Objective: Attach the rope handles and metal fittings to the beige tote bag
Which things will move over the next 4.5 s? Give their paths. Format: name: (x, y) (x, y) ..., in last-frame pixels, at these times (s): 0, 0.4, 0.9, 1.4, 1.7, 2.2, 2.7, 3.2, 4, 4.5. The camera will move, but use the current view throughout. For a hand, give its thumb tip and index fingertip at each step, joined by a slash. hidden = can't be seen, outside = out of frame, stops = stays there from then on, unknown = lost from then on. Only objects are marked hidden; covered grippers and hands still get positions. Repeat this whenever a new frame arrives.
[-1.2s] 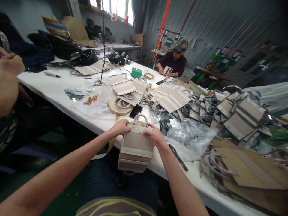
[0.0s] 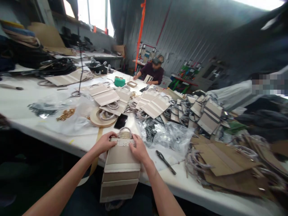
beige tote bag panel with rope handles: (122, 167) (122, 162) (122, 161) (123, 160) (122, 161) (123, 161) (122, 162) (122, 163) stops
small silver metal plate: hidden hidden hidden hidden (148, 131) (143, 132) (126, 141) (124, 141) stops
left hand: (116, 143)/(117, 138) (118, 142)/(118, 141) (121, 140)/(120, 143) (120, 143)/(119, 143) stops
right hand: (131, 144)/(131, 133) (130, 143)/(132, 132) (131, 142)/(132, 132) (153, 132)/(148, 129) (150, 133)/(147, 132) (144, 133)/(142, 127) (129, 142)/(127, 141) (127, 143)/(124, 142) (128, 144)/(124, 146) (128, 145)/(124, 146)

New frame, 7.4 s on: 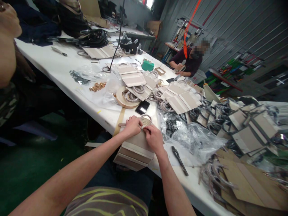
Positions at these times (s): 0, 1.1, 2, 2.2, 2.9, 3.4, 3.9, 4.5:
small silver metal plate: (143, 127) (150, 126) (142, 129) stops
right hand: (146, 130)/(143, 130) (152, 125)/(150, 122) (144, 128)/(143, 131) (145, 128)/(143, 130) (146, 129)/(143, 131) (148, 129)/(148, 123) (146, 130)/(144, 129) (147, 130)/(143, 129)

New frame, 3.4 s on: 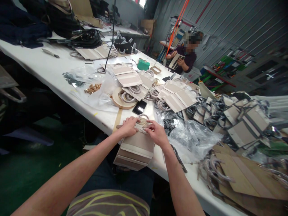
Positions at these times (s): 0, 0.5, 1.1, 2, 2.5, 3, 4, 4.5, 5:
beige tote bag panel with rope handles: (135, 145) (136, 145) (136, 145) (135, 145) (135, 145) (135, 145) (133, 144) (135, 140) (137, 137)
right hand: (146, 129)/(145, 122) (144, 130)/(142, 129) (145, 129)/(141, 129) (147, 134)/(141, 133) (146, 134)/(142, 133) (147, 134)/(142, 134) (143, 136)/(141, 135) unknown

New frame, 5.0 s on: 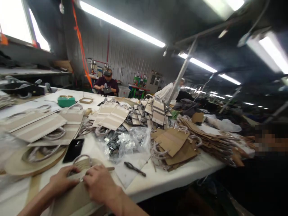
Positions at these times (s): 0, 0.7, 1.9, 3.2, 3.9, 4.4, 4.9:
beige tote bag panel with rope handles: (74, 201) (81, 212) outside outside outside outside outside
black hand tool: (135, 169) (135, 170) (77, 174) (76, 173) (78, 171) (80, 172) (80, 170)
left hand: (78, 181)/(78, 174) (75, 188)/(78, 177) (77, 189)/(79, 178) (77, 188)/(80, 177) (75, 186)/(81, 177) (73, 187)/(80, 181) (76, 185)/(79, 182)
right hand: (83, 190)/(83, 185) (125, 168)/(127, 166) (71, 161)/(77, 176) (70, 160)/(77, 173) (71, 159)/(78, 174) (79, 152)/(86, 167) (75, 149)/(86, 159)

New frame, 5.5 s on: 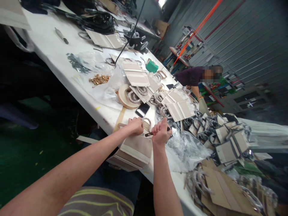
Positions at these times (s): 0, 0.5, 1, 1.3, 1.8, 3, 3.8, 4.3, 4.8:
black hand tool: (158, 132) (151, 133) (158, 128) (152, 126) (152, 132) (153, 132) (150, 129) (153, 131) (147, 134)
right hand: (165, 117)/(160, 130) (151, 122)/(147, 133) (165, 112)/(162, 124) (156, 107)/(156, 118) (154, 119)/(150, 130) (159, 119)/(155, 132) (155, 109)/(154, 120) (162, 117)/(157, 130) (147, 125)/(143, 134)

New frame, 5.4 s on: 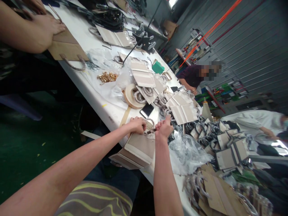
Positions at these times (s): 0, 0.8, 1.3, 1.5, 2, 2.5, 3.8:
black hand tool: (160, 128) (153, 125) (156, 131) (157, 134) (156, 131) (172, 157) (177, 176)
right hand: (170, 113)/(165, 124) (156, 106)/(156, 116) unknown

